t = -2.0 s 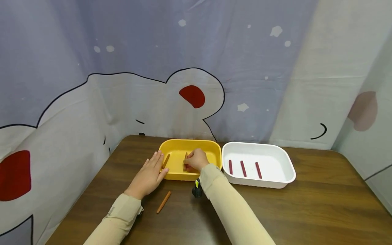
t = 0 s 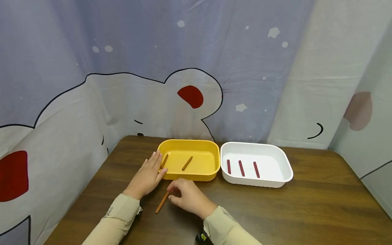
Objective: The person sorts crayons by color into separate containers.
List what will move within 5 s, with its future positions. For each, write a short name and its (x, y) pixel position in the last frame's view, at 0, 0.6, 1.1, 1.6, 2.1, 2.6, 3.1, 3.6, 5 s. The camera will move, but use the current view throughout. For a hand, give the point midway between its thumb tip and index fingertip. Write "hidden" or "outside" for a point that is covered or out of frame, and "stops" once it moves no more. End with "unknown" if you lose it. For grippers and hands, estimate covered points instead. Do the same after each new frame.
orange crayon: (162, 203) (161, 205) (162, 208) (164, 208) (171, 200) (182, 181) (191, 165) (195, 157) (198, 164)
right hand: (167, 193) (159, 203) (158, 207) (161, 207) (169, 199) (177, 181) (188, 162) (191, 154) (201, 158)

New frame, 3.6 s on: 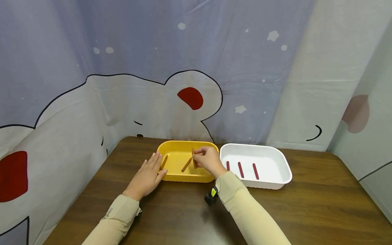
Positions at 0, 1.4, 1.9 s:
orange crayon: (194, 159) (198, 166) (198, 165)
right hand: (191, 155) (200, 159) (199, 155)

